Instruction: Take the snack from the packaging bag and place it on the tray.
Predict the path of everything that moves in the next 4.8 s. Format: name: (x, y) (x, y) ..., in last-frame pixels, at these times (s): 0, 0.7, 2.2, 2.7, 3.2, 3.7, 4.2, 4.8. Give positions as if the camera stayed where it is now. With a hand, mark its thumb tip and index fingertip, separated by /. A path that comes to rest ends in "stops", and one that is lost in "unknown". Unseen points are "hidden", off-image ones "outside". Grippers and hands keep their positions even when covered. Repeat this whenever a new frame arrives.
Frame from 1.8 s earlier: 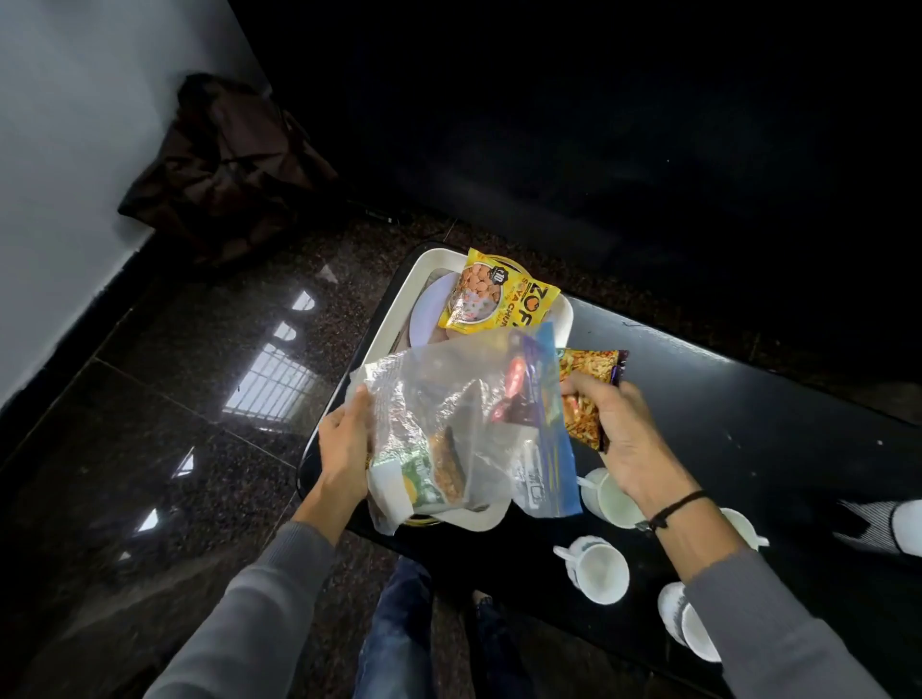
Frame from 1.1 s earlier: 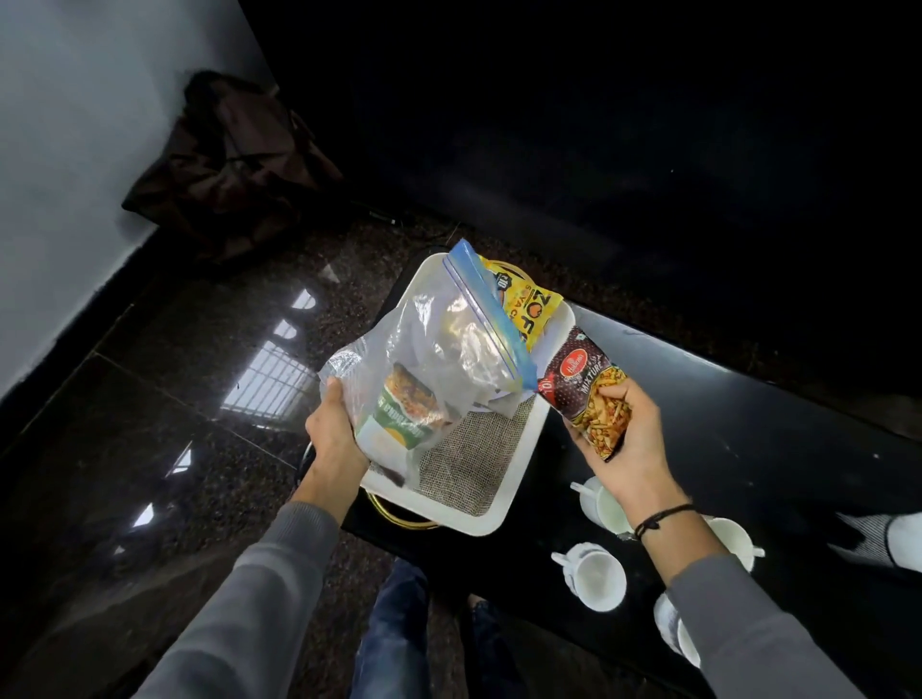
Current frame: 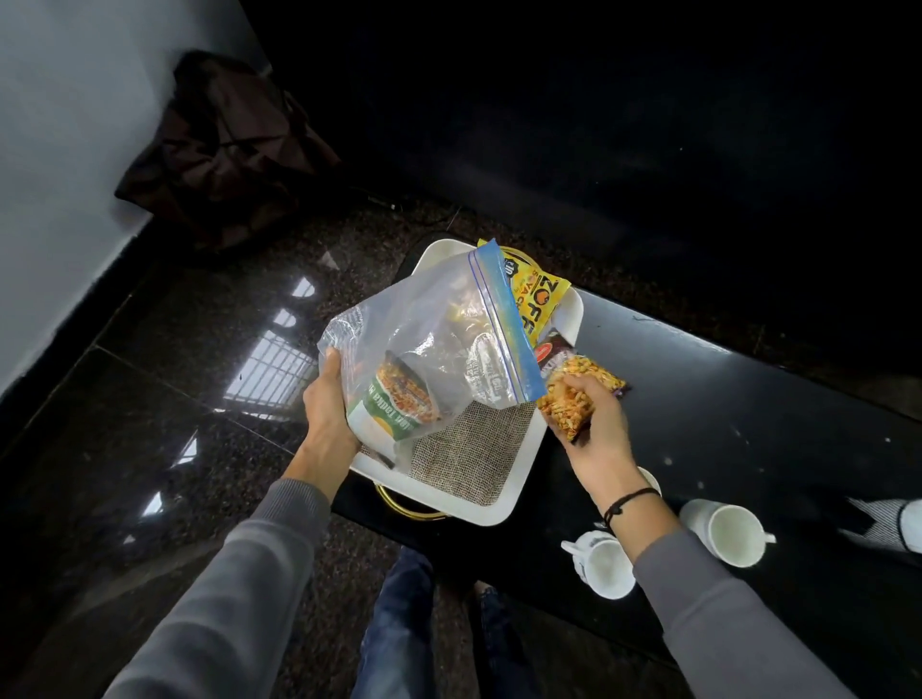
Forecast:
clear zip bag with blue seal: (435, 350) (451, 349) (501, 392) (524, 401) (517, 423) (431, 316) (446, 281) (445, 291)
brown Mixture snack packet: (572, 385) (486, 367) stops
green snack packet: (396, 401) (411, 396) hidden (480, 396) (547, 371) (607, 390) (494, 433) (471, 439)
left hand: (344, 352)/(362, 361) (353, 348)/(366, 359) (399, 333)/(413, 344) (426, 349)/(435, 373) (476, 386)/(476, 380) (386, 332)/(398, 327) (404, 298)/(412, 302) (402, 295)/(408, 292)
right hand: (562, 382)/(563, 377) (537, 374)/(542, 373) unknown

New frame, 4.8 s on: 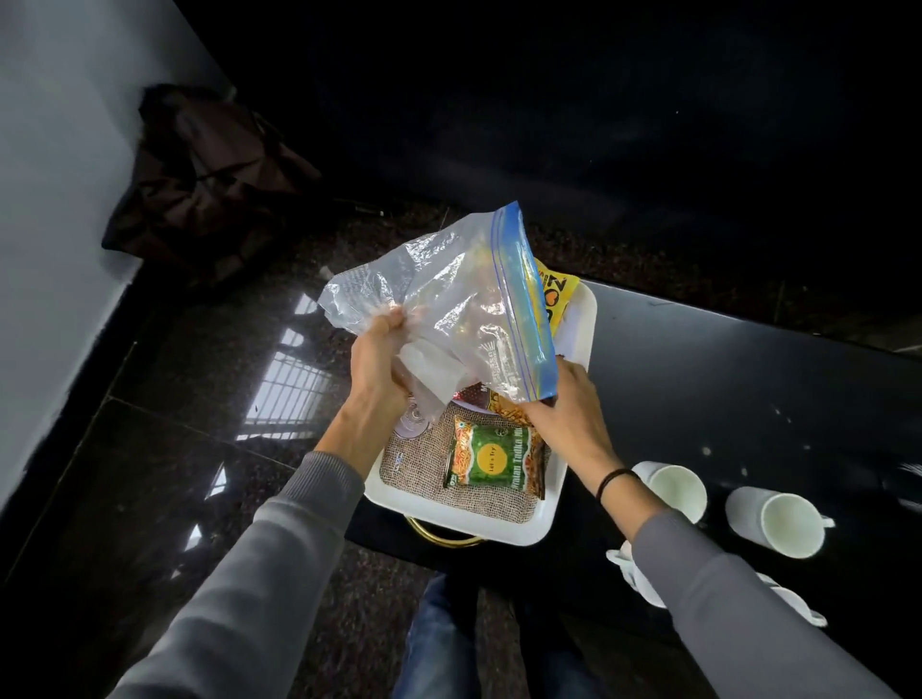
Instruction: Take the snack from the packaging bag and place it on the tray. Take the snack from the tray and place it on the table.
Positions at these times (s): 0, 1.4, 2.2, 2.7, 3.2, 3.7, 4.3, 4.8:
clear zip bag with blue seal: (449, 310) (663, 420) outside outside outside outside outside outside
left hand: (405, 320)/(411, 317) (726, 383)/(688, 413) outside outside outside outside outside outside
right hand: (514, 391)/(527, 367) (660, 404)/(687, 370) outside outside outside outside outside outside

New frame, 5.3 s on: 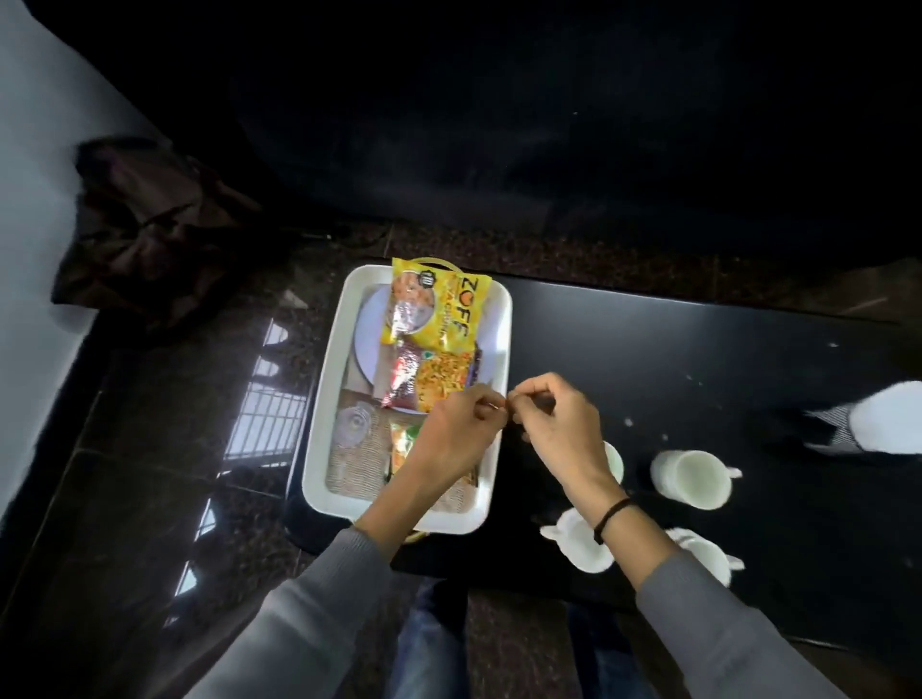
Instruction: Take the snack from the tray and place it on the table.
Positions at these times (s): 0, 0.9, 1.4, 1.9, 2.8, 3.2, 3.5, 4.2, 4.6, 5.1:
brown Mixture snack packet: (429, 379) (429, 379) (429, 379) (429, 379) (429, 379) (429, 379) (429, 379) (443, 357) (503, 338) (606, 365)
yellow Zoff soya chunks packet: (436, 307) (433, 291) (472, 301) (523, 312) (573, 340) stops
left hand: (500, 412)/(506, 408) (406, 287)/(400, 288) (457, 300)/(451, 287) (517, 291)/(504, 300) (548, 365)/(551, 323) (528, 352)/(532, 336) (443, 347)/(444, 327) (426, 341)/(410, 338) (500, 329)/(499, 325) (607, 338)/(602, 355)
right hand: (516, 395)/(513, 396) (452, 305)/(476, 294) (476, 320)/(480, 305) (563, 283)/(545, 287) (595, 339)/(607, 324) (564, 352)/(574, 338) (491, 361)/(498, 352) (447, 362)/(464, 334) (498, 350)/(496, 333) (614, 341)/(599, 364)

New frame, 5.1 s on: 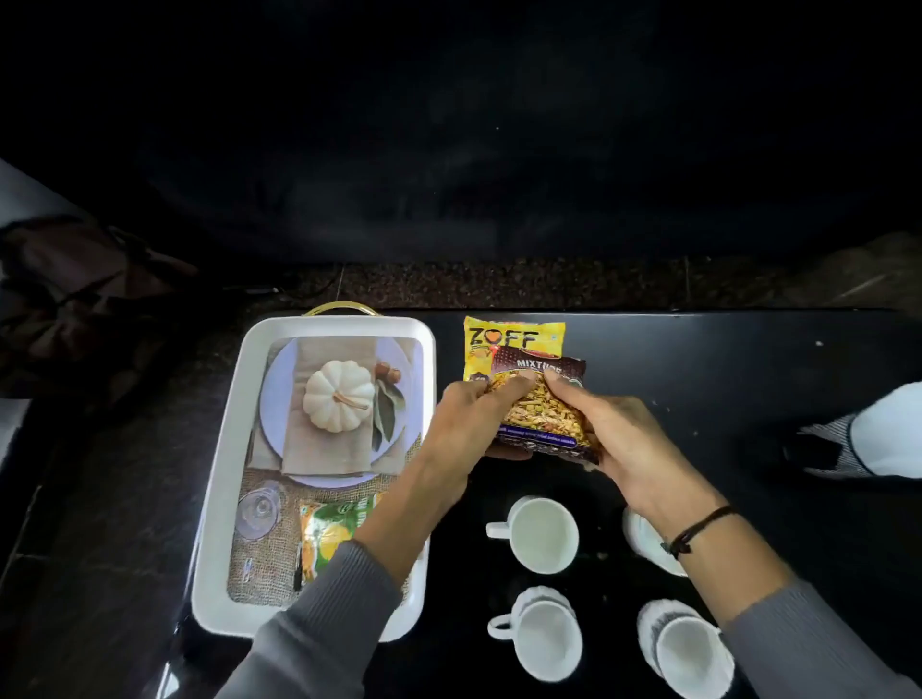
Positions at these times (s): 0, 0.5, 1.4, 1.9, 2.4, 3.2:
brown Mixture snack packet: (543, 405) (617, 379) stops
green snack packet: (340, 536) (340, 536) (340, 536) (334, 547) (352, 447) (706, 385)
left hand: (533, 375)/(535, 395) (601, 363)/(584, 367) (409, 419)/(412, 409) (309, 497)/(298, 517) (327, 426)/(345, 416) (632, 414)/(627, 402)
right hand: (542, 377)/(536, 406) (630, 359)/(627, 380) (442, 403)/(449, 399) (324, 542)/(355, 480) (353, 453)/(373, 440) (710, 370)/(711, 381)

